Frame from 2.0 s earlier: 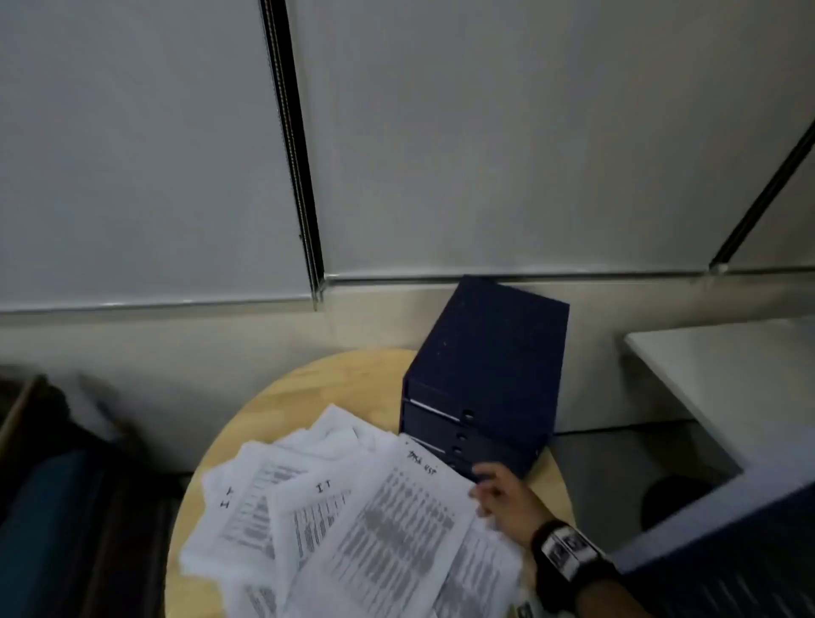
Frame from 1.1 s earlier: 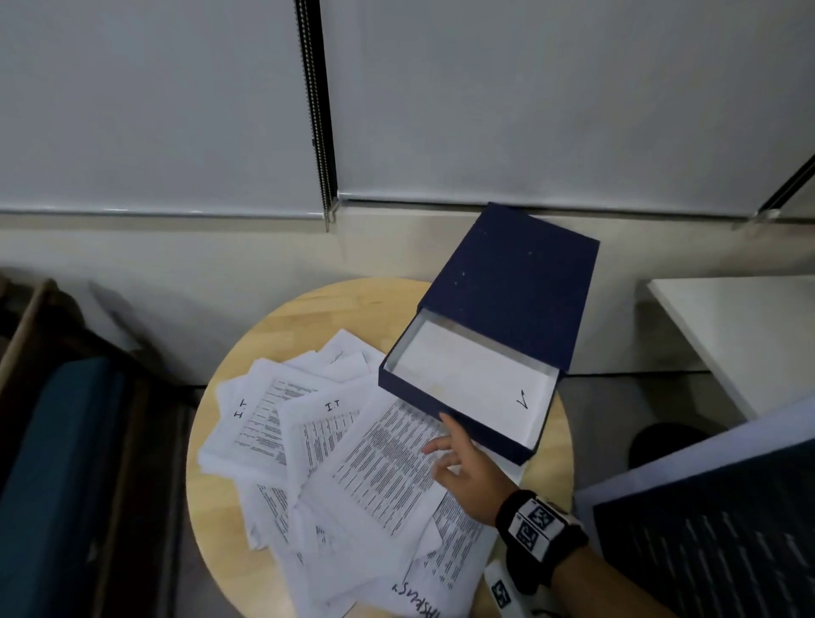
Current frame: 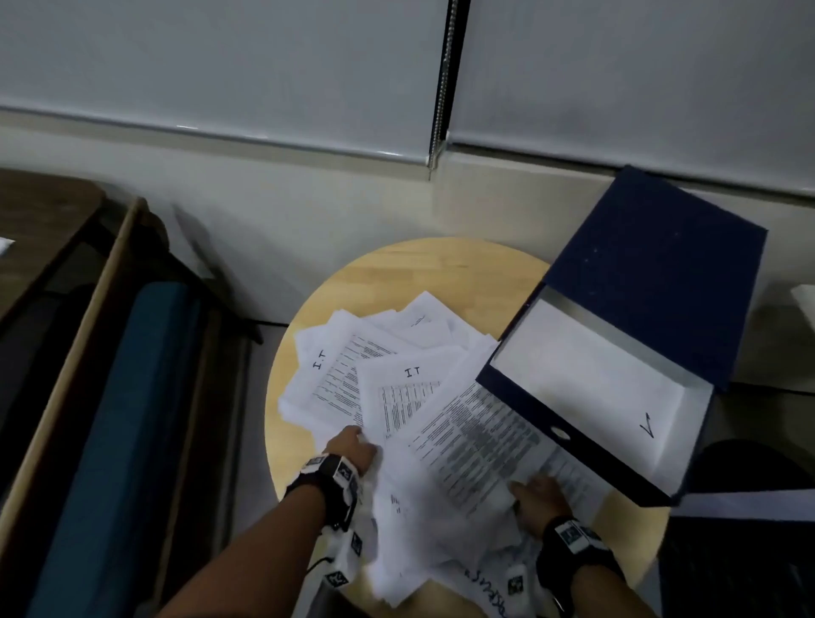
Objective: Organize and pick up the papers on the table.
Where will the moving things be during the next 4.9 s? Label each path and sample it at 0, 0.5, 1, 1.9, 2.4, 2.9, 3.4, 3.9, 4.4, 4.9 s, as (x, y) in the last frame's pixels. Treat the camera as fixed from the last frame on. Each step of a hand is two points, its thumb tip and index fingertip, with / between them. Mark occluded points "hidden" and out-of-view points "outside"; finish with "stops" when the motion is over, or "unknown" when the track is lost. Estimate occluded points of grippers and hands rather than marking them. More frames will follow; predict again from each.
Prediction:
stack of printed papers: (439, 446) (445, 452) (414, 443) (410, 439) (409, 436) (388, 450) (372, 452) (382, 452) (380, 450) (383, 438)
left hand: (371, 443)/(364, 441) (365, 444)/(364, 445) (374, 436)/(350, 423) (323, 410)/(298, 395) (327, 408)/(312, 372) (290, 393)/(273, 378) (286, 415)/(278, 407) (290, 423)/(287, 406) (196, 316)/(182, 285) (332, 445)/(324, 439)
right hand: (505, 483)/(512, 492) (530, 476)/(552, 458) (456, 458)/(470, 436) (454, 449)/(465, 436) (453, 452)/(471, 433) (451, 461)/(456, 446) (434, 460)/(438, 447) (442, 457)/(440, 446) (442, 463)/(441, 450) (437, 438)/(437, 441)

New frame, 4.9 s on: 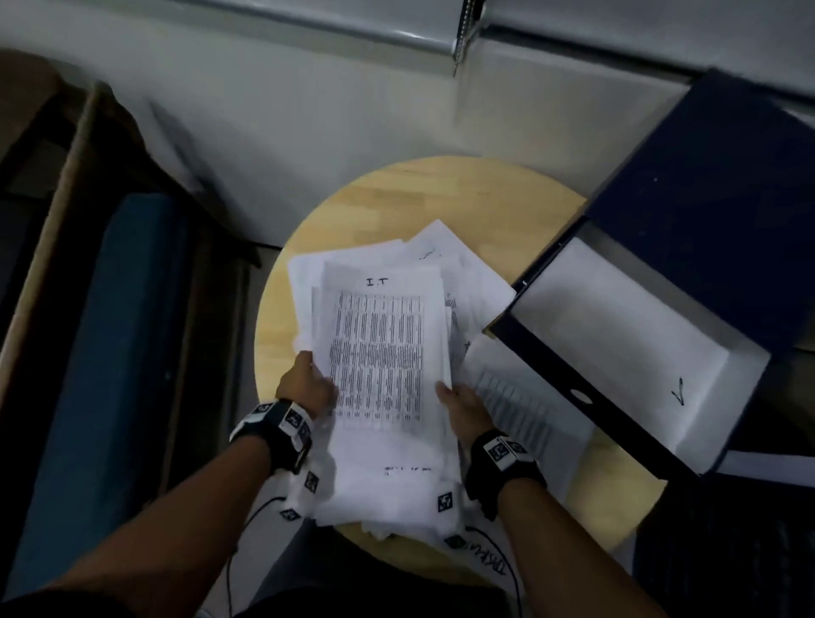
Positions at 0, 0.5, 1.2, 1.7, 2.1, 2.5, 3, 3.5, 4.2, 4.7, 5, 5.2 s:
stack of printed papers: (379, 382) (388, 364) (386, 375) (387, 376) (365, 367) (361, 369) (386, 389) (376, 395) (352, 377) (336, 376) (345, 361) (356, 357)
left hand: (325, 383)/(317, 376) (334, 369)/(310, 371) (336, 383)/(325, 393) (333, 384)/(328, 389) (306, 384)/(307, 379) (298, 383)/(302, 380) (330, 373)/(318, 387) (323, 402)/(312, 386) (293, 393)/(282, 388) (295, 394)/(283, 387) (295, 392)/(284, 381) (294, 375)/(287, 384)
right hand: (438, 384)/(438, 386) (435, 403)/(438, 379) (529, 460)/(558, 466) (508, 439)/(540, 419) (535, 440)/(542, 414) (534, 440)/(538, 435) (434, 401)/(453, 365) (458, 392)/(483, 369) (474, 385)/(470, 357) (495, 262)/(476, 224) (427, 338)/(426, 311) (426, 388)/(424, 362)

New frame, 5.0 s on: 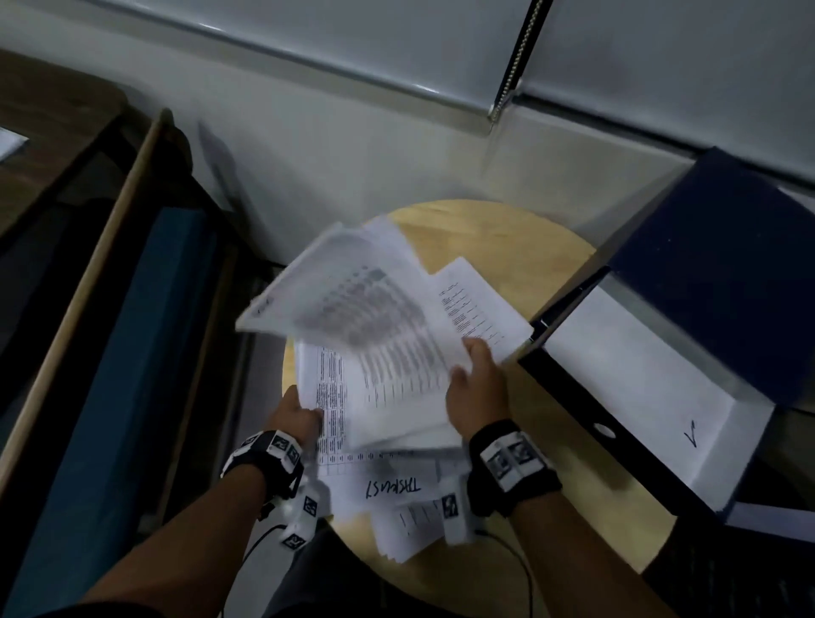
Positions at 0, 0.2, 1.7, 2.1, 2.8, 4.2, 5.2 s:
stack of printed papers: (376, 382) (381, 379) (362, 315) (320, 346) (336, 370) (348, 399) (346, 398)
left hand: (321, 409)/(309, 398) (319, 393)/(307, 401) (322, 366)/(314, 358) (272, 391)/(270, 377) (293, 418)/(285, 395) (307, 413)/(282, 421) (305, 414)/(283, 419)
right hand: (460, 366)/(460, 340) (451, 414)/(448, 390) (417, 385)/(424, 363) (453, 410)/(473, 384) (476, 378)/(466, 354) (428, 391)/(434, 377) (457, 367)/(469, 360)

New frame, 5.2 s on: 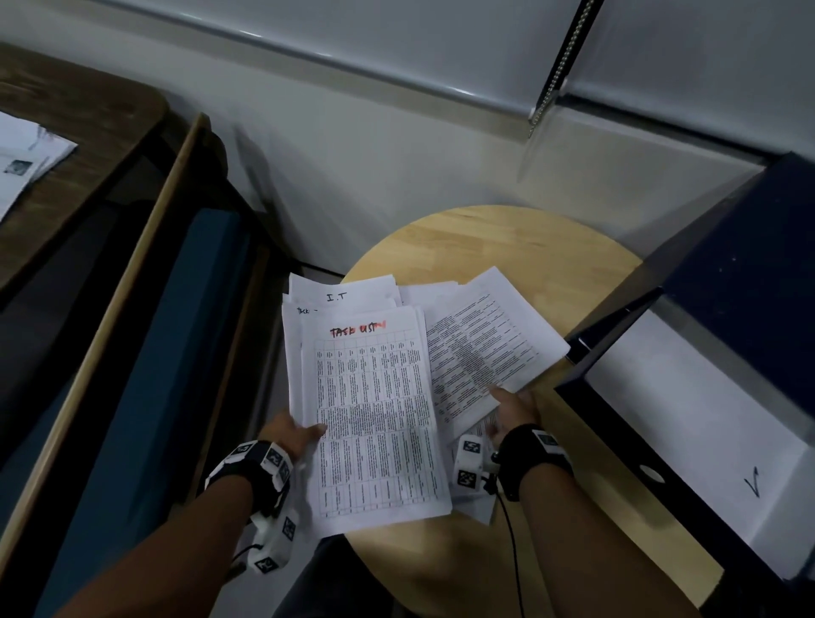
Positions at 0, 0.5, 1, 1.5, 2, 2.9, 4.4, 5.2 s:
stack of printed papers: (369, 410) (371, 410) (368, 412) (379, 402) (381, 399) (370, 404) (487, 443) (506, 453)
left hand: (327, 425)/(305, 428) (329, 426)/(302, 425) (329, 423)/(306, 425) (336, 404)/(308, 426) (331, 426)/(308, 424) (330, 422)/(305, 418) (433, 439)/(426, 428) (392, 370)/(391, 373)
right hand: (485, 384)/(498, 376) (463, 390)/(470, 380) (519, 273)/(526, 242) (440, 420)/(448, 398) (493, 435)/(512, 421) (526, 319)/(517, 305) (520, 503)/(527, 485) (547, 506)/(568, 498)

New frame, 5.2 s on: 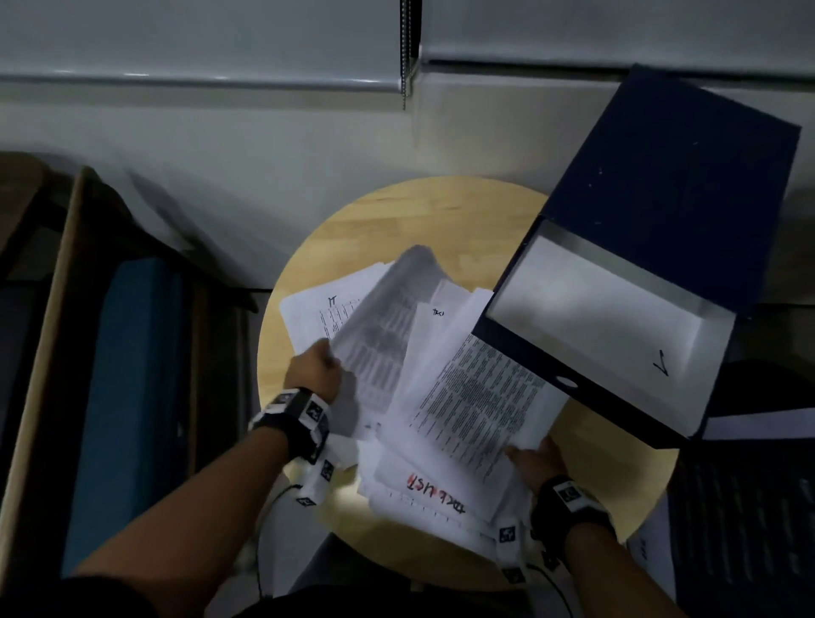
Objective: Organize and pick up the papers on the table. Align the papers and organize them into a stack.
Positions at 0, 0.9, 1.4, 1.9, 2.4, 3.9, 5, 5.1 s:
stack of printed papers: (458, 408) (445, 395) (437, 399) (437, 396) (433, 394) (364, 302) (365, 312) (357, 329)
left hand: (331, 362)/(331, 365) (389, 410)/(383, 399) (343, 401)/(311, 397) (352, 397)/(317, 385) (270, 330)/(269, 317) (310, 326)/(301, 314) (299, 341)/(299, 309) (289, 352)/(293, 314)
right hand: (509, 443)/(530, 432) (511, 380)/(505, 407) (486, 435)/(519, 415) (486, 435)/(520, 417) (482, 429)/(512, 405) (426, 354)/(420, 329) (428, 346)/(429, 341) (420, 358)/(421, 332)

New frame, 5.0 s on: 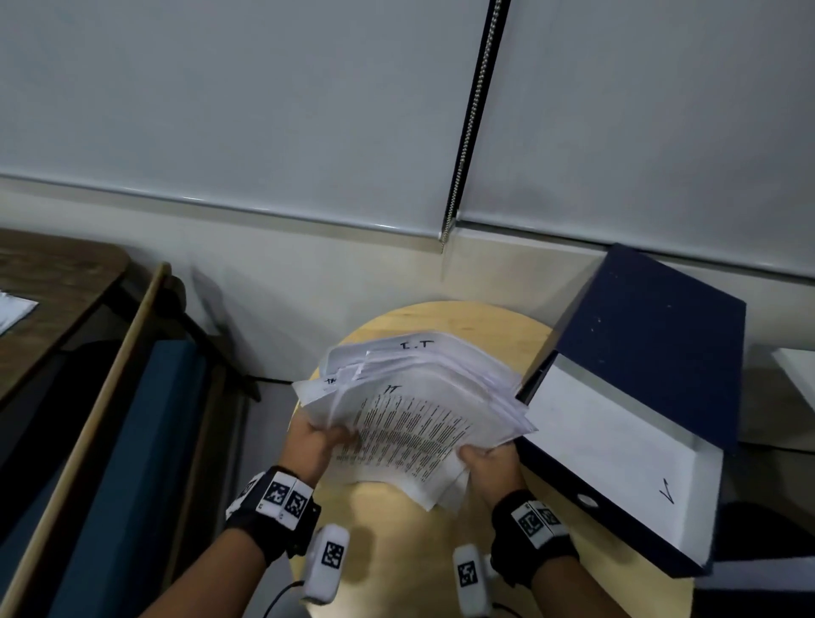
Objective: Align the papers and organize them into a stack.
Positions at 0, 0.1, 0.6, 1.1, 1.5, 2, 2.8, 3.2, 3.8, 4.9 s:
stack of printed papers: (410, 418) (401, 433) (409, 416) (403, 421) (408, 410) (403, 421) (406, 416) (404, 416) (358, 409) (378, 431)
left hand: (356, 439)/(358, 410) (345, 449)/(348, 413) (351, 440)/(339, 387) (348, 408)/(341, 380) (350, 412)/(335, 374) (347, 430)/(329, 378) (356, 413)/(337, 377) (355, 421)/(332, 381) (324, 395)/(328, 363) (298, 476)/(300, 431)
right hand: (460, 455)/(460, 450) (454, 466)/(454, 441) (446, 456)/(451, 435) (441, 435)/(459, 427) (461, 433)/(474, 411) (452, 448)/(473, 415) (447, 436)/(478, 409) (447, 444)/(467, 413) (421, 397)/(394, 371) (447, 479)/(453, 443)

